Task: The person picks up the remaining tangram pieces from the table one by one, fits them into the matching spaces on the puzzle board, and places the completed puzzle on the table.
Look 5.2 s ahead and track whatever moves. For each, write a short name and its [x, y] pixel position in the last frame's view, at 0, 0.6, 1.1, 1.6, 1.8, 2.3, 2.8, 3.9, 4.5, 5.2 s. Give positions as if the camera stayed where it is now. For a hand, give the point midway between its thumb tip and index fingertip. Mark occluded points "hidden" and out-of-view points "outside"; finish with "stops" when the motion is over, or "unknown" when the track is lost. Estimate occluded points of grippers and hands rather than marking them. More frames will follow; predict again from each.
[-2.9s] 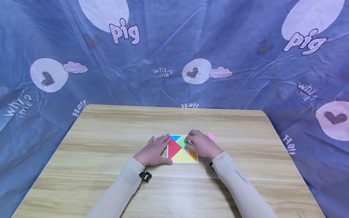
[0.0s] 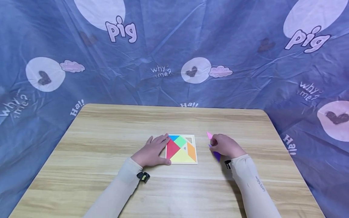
small pink triangle tangram piece: [210, 136] [210, 137] [209, 137] [206, 138] [203, 139] [201, 143] [200, 143] [198, 146] [200, 147] [201, 145]
right hand: [215, 149] [218, 145] [215, 141] [211, 142] [209, 143] [206, 145] [202, 146] [202, 148] [205, 150] [205, 148]

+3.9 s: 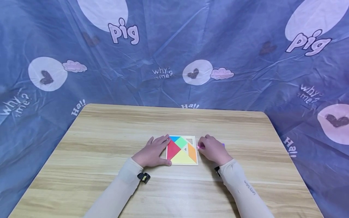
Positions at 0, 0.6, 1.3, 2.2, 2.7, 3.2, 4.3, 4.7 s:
small pink triangle tangram piece: [200, 147] [201, 148] [202, 146] [204, 143] [204, 140] [201, 140] [185, 147] [185, 149]
right hand: [203, 149] [206, 151] [206, 150] [205, 144] [206, 140] [206, 139] [189, 144] [189, 145]

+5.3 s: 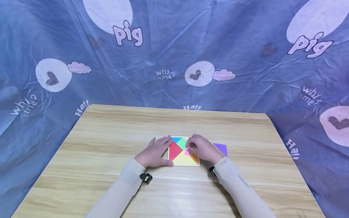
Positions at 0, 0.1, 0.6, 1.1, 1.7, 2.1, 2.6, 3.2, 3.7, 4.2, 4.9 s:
right hand: [191, 150] [191, 152] [192, 151] [194, 151] [195, 153] [195, 153] [192, 156] [191, 155] [195, 153] [196, 156] [194, 157]

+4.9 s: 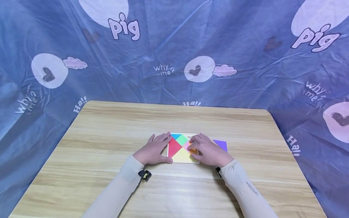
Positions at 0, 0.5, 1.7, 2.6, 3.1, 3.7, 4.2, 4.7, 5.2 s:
purple triangle tangram piece: [222, 145] [222, 145] [220, 143] [222, 144] [222, 144] [222, 145] [221, 144] [218, 143] [216, 141]
right hand: [193, 154] [199, 152] [219, 143] [230, 149] [230, 149] [229, 148] [228, 144] [226, 142] [224, 140]

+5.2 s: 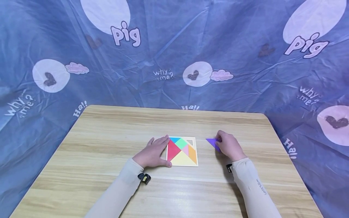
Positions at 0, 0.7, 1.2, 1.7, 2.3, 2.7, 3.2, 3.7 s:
purple triangle tangram piece: [213, 143] [206, 139] [193, 139] [191, 140] stops
right hand: [221, 142] [212, 138] [200, 140] [195, 139] [194, 139] [195, 140] stops

